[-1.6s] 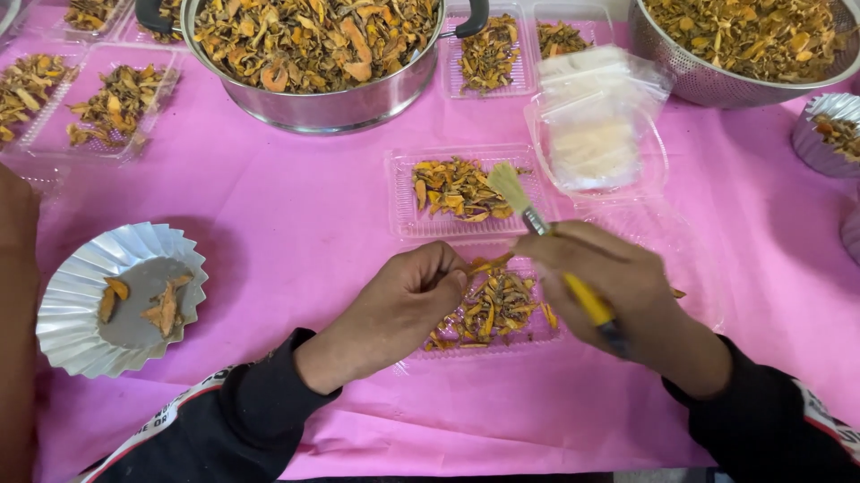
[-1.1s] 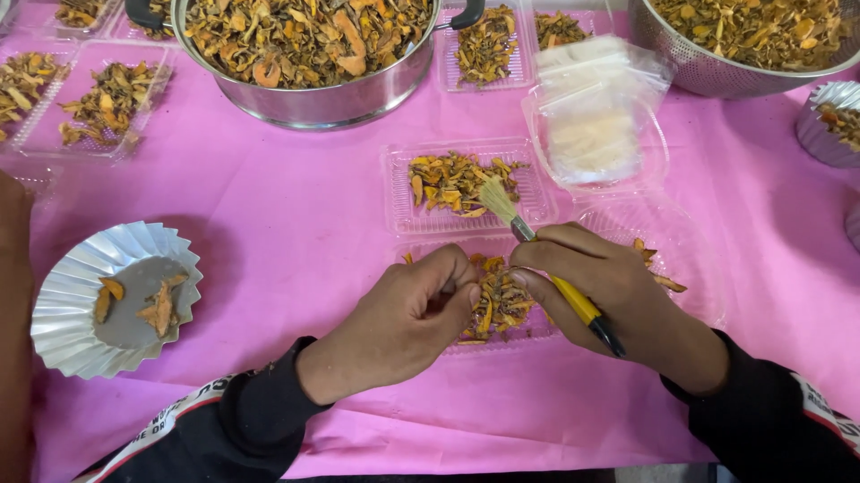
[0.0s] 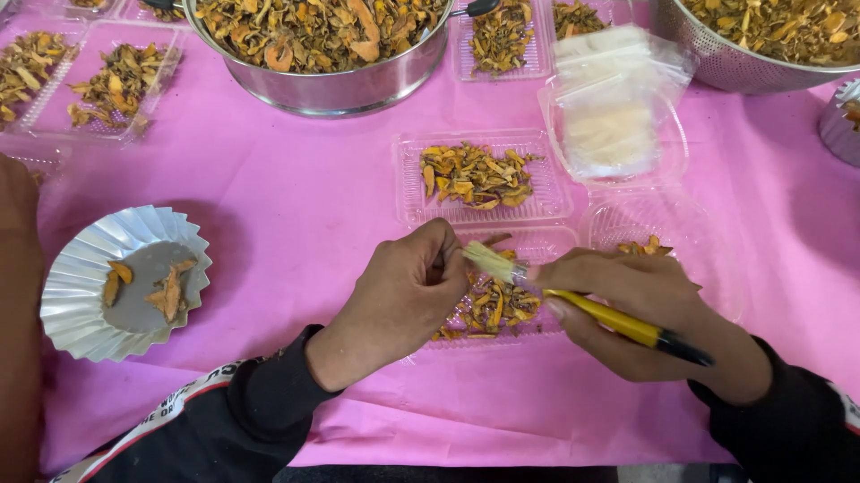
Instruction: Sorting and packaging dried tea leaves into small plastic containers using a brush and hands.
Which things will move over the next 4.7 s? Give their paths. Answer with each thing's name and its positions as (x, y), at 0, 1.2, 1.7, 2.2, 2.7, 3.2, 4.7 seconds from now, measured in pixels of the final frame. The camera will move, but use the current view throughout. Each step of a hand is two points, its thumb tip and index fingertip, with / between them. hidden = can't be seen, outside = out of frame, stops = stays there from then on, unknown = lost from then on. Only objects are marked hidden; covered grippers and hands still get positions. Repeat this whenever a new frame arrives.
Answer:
yellow-handled brush: (578, 301) (720, 182) (572, 246) (563, 254) (572, 288) (606, 288) (632, 244)
long thin brown dried piece: (489, 241) (660, 197) hidden hidden hidden hidden hidden
small dried tea piece: hidden hidden hidden hidden (505, 296) (478, 267) hidden
left hand: (457, 271)/(438, 281) (466, 267)/(448, 286) (470, 265)/(450, 287) (478, 276)/(466, 292) (499, 307)/(482, 317) (478, 276)/(461, 286) (474, 284)/(455, 294)
right hand: (560, 308)/(540, 282) (693, 203)/(712, 228) (547, 279)/(539, 270) (548, 273)/(534, 275) (535, 281)/(517, 285) (604, 283)/(555, 262) (627, 252)/(589, 240)

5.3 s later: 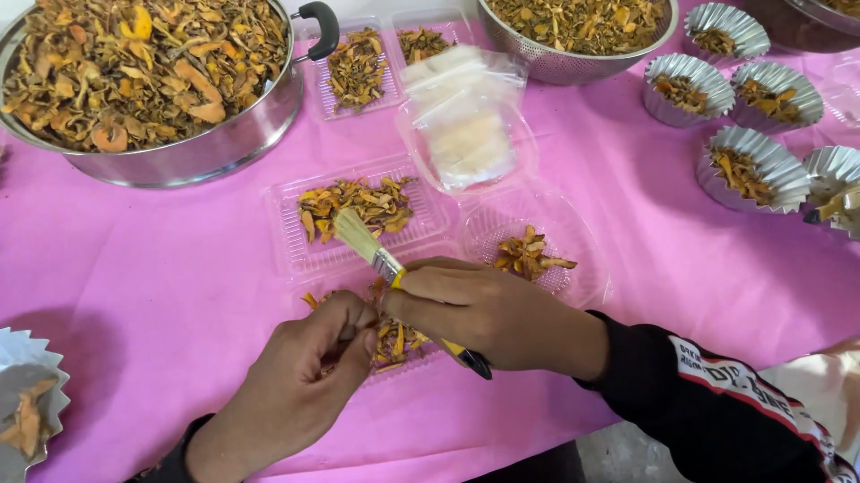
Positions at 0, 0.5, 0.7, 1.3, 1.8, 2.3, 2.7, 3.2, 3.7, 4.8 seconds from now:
yellow-handled brush: (410, 290) (445, 302) (458, 276) (461, 238) (470, 251) (512, 184) (455, 261) (474, 296) (454, 320) (417, 290)
slender brown dried piece: (378, 313) (352, 282) (352, 274) (361, 274) (426, 280) hidden hidden hidden hidden hidden
small orange dried sliver: hidden hidden hidden hidden hidden hidden hidden (361, 288) (359, 292) (382, 315)
left hand: (374, 335)/(366, 352) (340, 289)/(335, 313) (334, 288)/(327, 316) (344, 290)/(339, 313) (372, 312)/(374, 329) (380, 338)/(394, 282) (367, 305)/(344, 334) (346, 287)/(331, 323) (344, 288)/(343, 316) (373, 321)/(353, 351)
right hand: (411, 320)/(384, 309) (432, 302)/(410, 294) (446, 276)/(421, 261) (444, 253)/(418, 241) (445, 285)/(434, 284) (483, 207)/(485, 208) (437, 254)/(410, 246) (460, 290)/(437, 277) (443, 324)/(413, 304) (400, 321)/(384, 311)

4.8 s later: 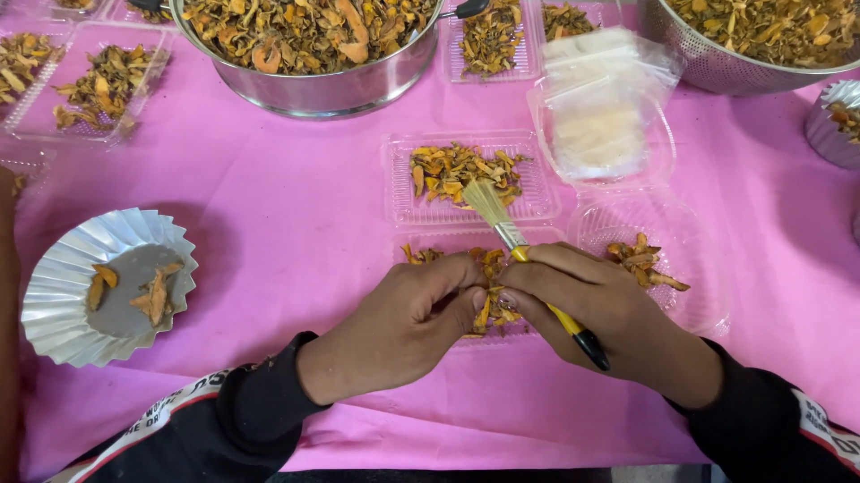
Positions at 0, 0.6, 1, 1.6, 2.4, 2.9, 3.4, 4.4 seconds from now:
yellow-handled brush: (536, 272) (576, 325) (588, 329) (533, 273) (667, 205) (586, 247) (598, 282) (602, 301)
small orange dried sliver: (493, 287) (463, 262) (466, 262) (481, 274) hidden hidden hidden hidden
left hand: (482, 291)/(457, 314) (446, 267)/(423, 289) (448, 272)/(423, 289) (462, 273)/(443, 297) (508, 294)/(488, 294) (473, 260)/(462, 277) (456, 237)/(438, 265) (450, 242)/(419, 271)
right hand: (510, 298)/(497, 284) (566, 319)/(532, 303) (570, 313)/(539, 304) (507, 308)/(491, 274) (630, 217)/(646, 225) (574, 252)/(548, 220) (574, 279)/(547, 253) (583, 290)/(548, 278)

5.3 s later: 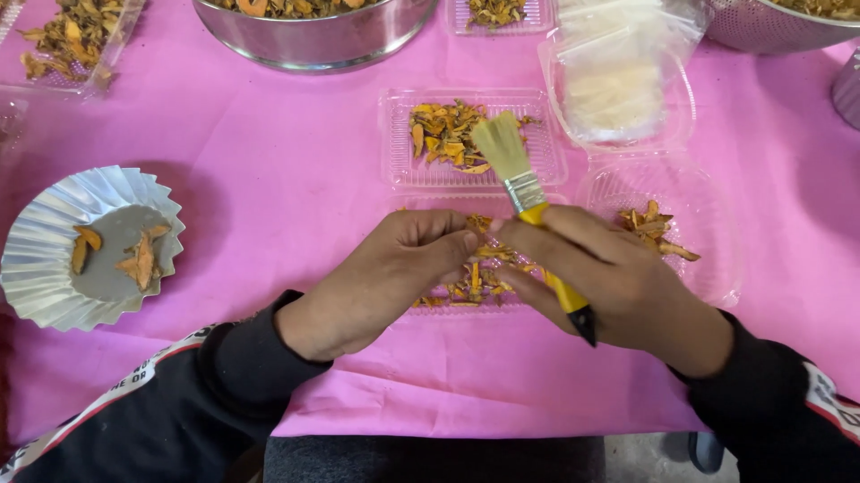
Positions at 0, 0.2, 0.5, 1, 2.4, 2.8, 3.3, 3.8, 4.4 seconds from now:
yellow-handled brush: (539, 228) (535, 247) (540, 252) (599, 301) (719, 178) (604, 175) (576, 196) (575, 206) (612, 286)
thin curved dried piece: (490, 241) (489, 266) (497, 265) (476, 248) (668, 202) hidden hidden hidden hidden
flat orange dried strip: hidden hidden hidden hidden hidden hidden (514, 243) (499, 238) (481, 229)
left hand: (482, 233)/(468, 268) (484, 243)/(479, 278) (487, 277)/(475, 286) (463, 241)/(467, 255) (466, 243)/(459, 263) (431, 265)/(453, 264) (464, 247)/(460, 264) (476, 248)/(458, 263) (452, 239)/(443, 260)
right hand: (501, 273)/(502, 228) (512, 272)/(506, 260) (514, 265)/(504, 253) (587, 284)/(551, 269) (668, 200)/(695, 224) (622, 240)/(546, 192) (531, 238)/(533, 235) (519, 239)/(529, 231) (636, 305)/(573, 255)

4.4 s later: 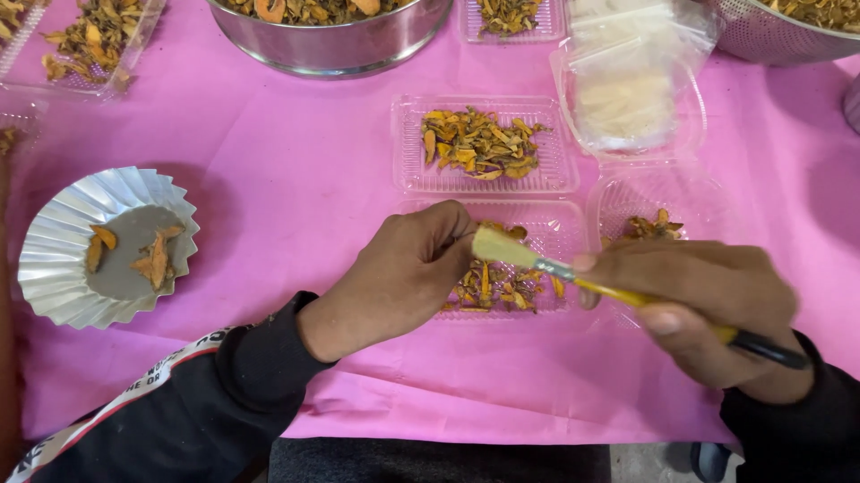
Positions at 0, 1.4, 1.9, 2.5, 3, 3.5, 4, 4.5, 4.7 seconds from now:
yellow-handled brush: (625, 293) (620, 280) (571, 217) (616, 218) (634, 267) (594, 206) (751, 182) (553, 213) (546, 211)
flat orange dried strip: (492, 233) (477, 235) (491, 237) (503, 240) (493, 227) (524, 238) (682, 210) (661, 248) (661, 248)
left hand: (463, 242)/(454, 263) (463, 230)/(455, 257) (476, 234)/(451, 259) (477, 232)/(445, 263) (464, 226)/(446, 253) (493, 235)/(475, 265) (466, 228)/(458, 244) (474, 260)/(462, 265) (471, 255)/(454, 264)
right hand: (650, 311)/(585, 260) (648, 298)/(594, 262) (520, 273)/(522, 221) (616, 233)/(579, 181) (649, 261)/(603, 237) (550, 265)/(542, 210) (693, 200)/(685, 201) (552, 260)/(510, 230) (528, 263)/(504, 227)

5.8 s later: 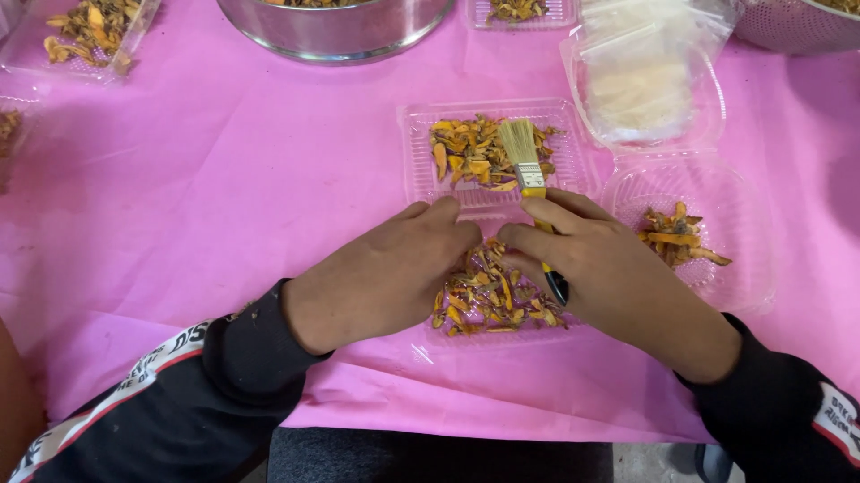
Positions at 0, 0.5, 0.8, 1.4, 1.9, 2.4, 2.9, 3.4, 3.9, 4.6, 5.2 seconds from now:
yellow-handled brush: (536, 208) (562, 198) (557, 205) (557, 217) (562, 219) (567, 235) (558, 239) (656, 264) (648, 280) (642, 275) (542, 240)
clear rectangular clamshell container of dried pieces: (496, 219) (483, 191) stops
short orange dried chip: hidden hidden hidden (495, 221) (516, 244) (512, 242) (509, 263) (493, 224) (492, 226) (485, 220) (496, 239)
left hand: (436, 262)/(468, 267) (445, 275)/(426, 278) (386, 268)/(427, 275) (486, 226)/(468, 253) (511, 251)/(505, 276) (490, 236)/(491, 257) (486, 268)/(486, 281) (479, 222)/(469, 244) (482, 225)/(478, 244) (466, 222)/(456, 236) (485, 236)/(481, 255)
right hand: (513, 259)/(502, 241) (537, 242)/(520, 226) (530, 249)/(516, 234) (524, 260)/(512, 241) (517, 258)/(529, 250) (522, 260)/(523, 251) (516, 279)/(518, 258) (686, 286)/(635, 236) (654, 280)/(601, 253) (652, 280)/(600, 254) (509, 266)/(513, 243)

